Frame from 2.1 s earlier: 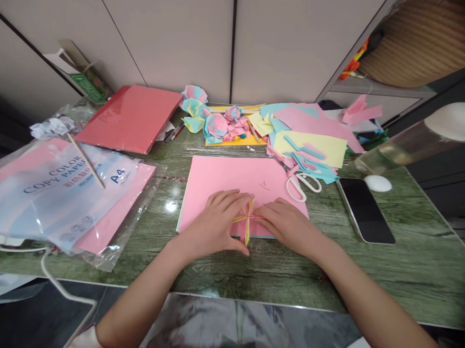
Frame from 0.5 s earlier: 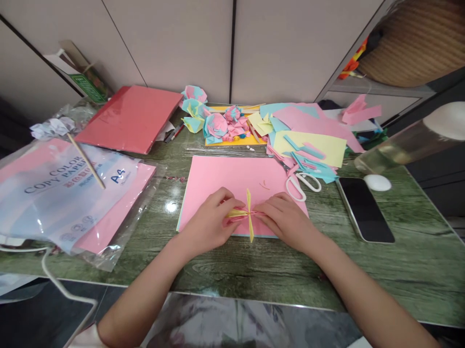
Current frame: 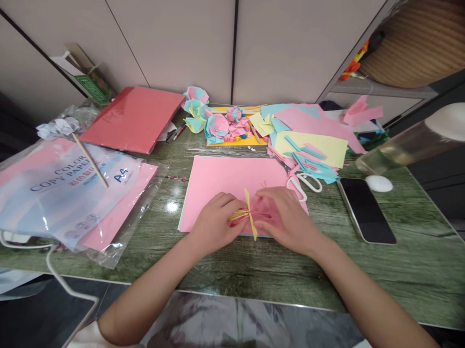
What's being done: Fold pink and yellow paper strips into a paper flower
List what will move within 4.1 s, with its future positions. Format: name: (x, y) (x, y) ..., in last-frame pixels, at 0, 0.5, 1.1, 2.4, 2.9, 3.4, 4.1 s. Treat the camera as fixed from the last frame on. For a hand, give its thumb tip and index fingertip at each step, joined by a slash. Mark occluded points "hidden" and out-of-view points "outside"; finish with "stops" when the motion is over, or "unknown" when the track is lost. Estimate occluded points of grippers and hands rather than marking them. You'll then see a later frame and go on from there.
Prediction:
right hand: (256, 224)/(256, 199) (254, 224)/(248, 209) (256, 221)/(254, 219) (252, 220)/(251, 211) (254, 217)/(254, 208) (253, 216)/(252, 213) (252, 217)/(262, 185)

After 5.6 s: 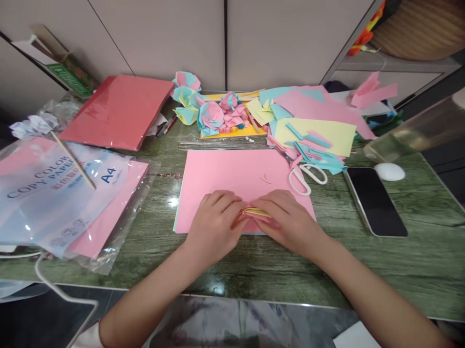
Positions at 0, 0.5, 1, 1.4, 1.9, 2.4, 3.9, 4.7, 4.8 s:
left hand: (247, 217)/(249, 208) (244, 215)/(245, 211) (237, 214)/(243, 215) (236, 215)/(244, 217) (236, 211)/(243, 212) (241, 212)/(241, 212) (242, 218)/(243, 217) (253, 221)/(244, 213) (253, 221)/(247, 214)

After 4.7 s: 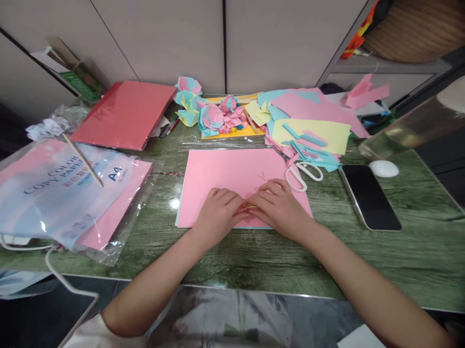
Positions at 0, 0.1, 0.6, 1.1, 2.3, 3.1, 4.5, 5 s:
left hand: (250, 215)/(243, 208) (251, 214)/(245, 209) (244, 209)/(245, 206) (238, 209)/(245, 207) (242, 204)/(247, 195) (255, 211)/(255, 200) (243, 200)/(248, 202) (240, 205)/(242, 198)
right hand: (252, 210)/(251, 206) (254, 210)/(250, 206) (254, 209)/(251, 205) (258, 207)/(252, 208) (254, 202)/(251, 199) (251, 204)/(255, 200) (259, 208)/(254, 201) (264, 192)/(259, 186)

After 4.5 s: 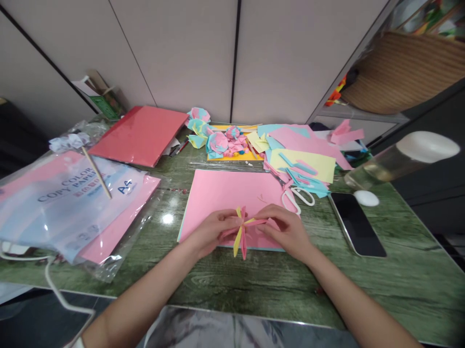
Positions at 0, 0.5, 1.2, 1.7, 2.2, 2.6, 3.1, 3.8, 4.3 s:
pink and yellow folded paper flower: (243, 226) (247, 218) (244, 215) (243, 223) (246, 229) (245, 231) (247, 233) (245, 228) (244, 229)
left hand: (245, 220)/(249, 222) (243, 225)/(244, 217) (246, 226)/(237, 215) (241, 214)/(237, 211) (235, 208)/(243, 213) (248, 221)/(244, 225) (252, 230)/(248, 223) (250, 225)/(246, 219) (250, 223)/(245, 220)
right hand: (259, 228)/(255, 222) (264, 214)/(259, 207) (262, 218)/(264, 211) (254, 251)/(245, 216) (249, 228)/(252, 234) (250, 226)/(254, 228) (252, 225)/(252, 220) (254, 220)/(253, 216) (255, 221)/(255, 217)

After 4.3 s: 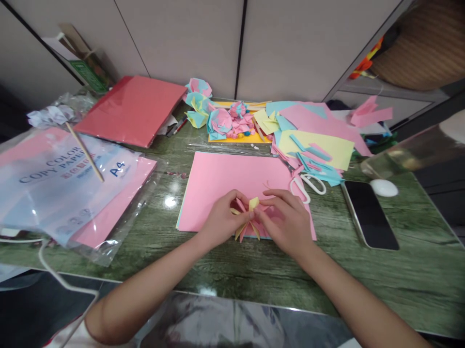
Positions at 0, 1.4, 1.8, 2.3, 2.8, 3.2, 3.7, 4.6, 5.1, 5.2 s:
pink and yellow folded paper flower: (248, 217) (248, 225) (248, 226) (248, 226) (248, 225) (247, 226) (247, 230) (247, 228) (250, 224) (250, 224)
left hand: (256, 212)/(249, 208) (258, 214)/(251, 214) (258, 214)/(251, 215) (256, 215)/(250, 208) (255, 219)/(250, 213) (252, 221)/(248, 217) (252, 229)/(248, 222) (253, 223)/(250, 220) stops
right hand: (260, 210)/(261, 206) (257, 213)/(257, 216) (255, 214)/(258, 217) (255, 214)/(258, 216) (257, 215)/(257, 216) (255, 217)/(257, 218) (252, 223)/(257, 225) (253, 227)/(253, 227) (254, 221)/(255, 220) (254, 222)/(255, 221)

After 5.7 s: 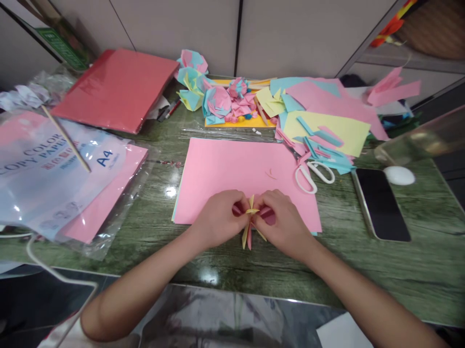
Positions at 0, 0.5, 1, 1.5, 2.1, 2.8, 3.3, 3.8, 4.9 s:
pink and yellow folded paper flower: (250, 218) (251, 219) (249, 221) (254, 206) (251, 210) (251, 206) (252, 202) (249, 201) (249, 205)
left hand: (250, 215)/(250, 216) (249, 216)/(248, 217) (244, 221)/(245, 220) (255, 214)/(249, 193) (255, 215)/(254, 209) (254, 211)/(247, 205) (255, 207)/(252, 205) (254, 201)/(251, 197) (254, 204)/(247, 195)
right hand: (255, 217)/(256, 216) (253, 215)/(259, 218) (255, 221)/(256, 221) (261, 206)/(262, 205) (262, 212)/(263, 212) (263, 212)/(258, 201) (265, 209)/(256, 203) (263, 212)/(257, 196) (259, 208)/(257, 208)

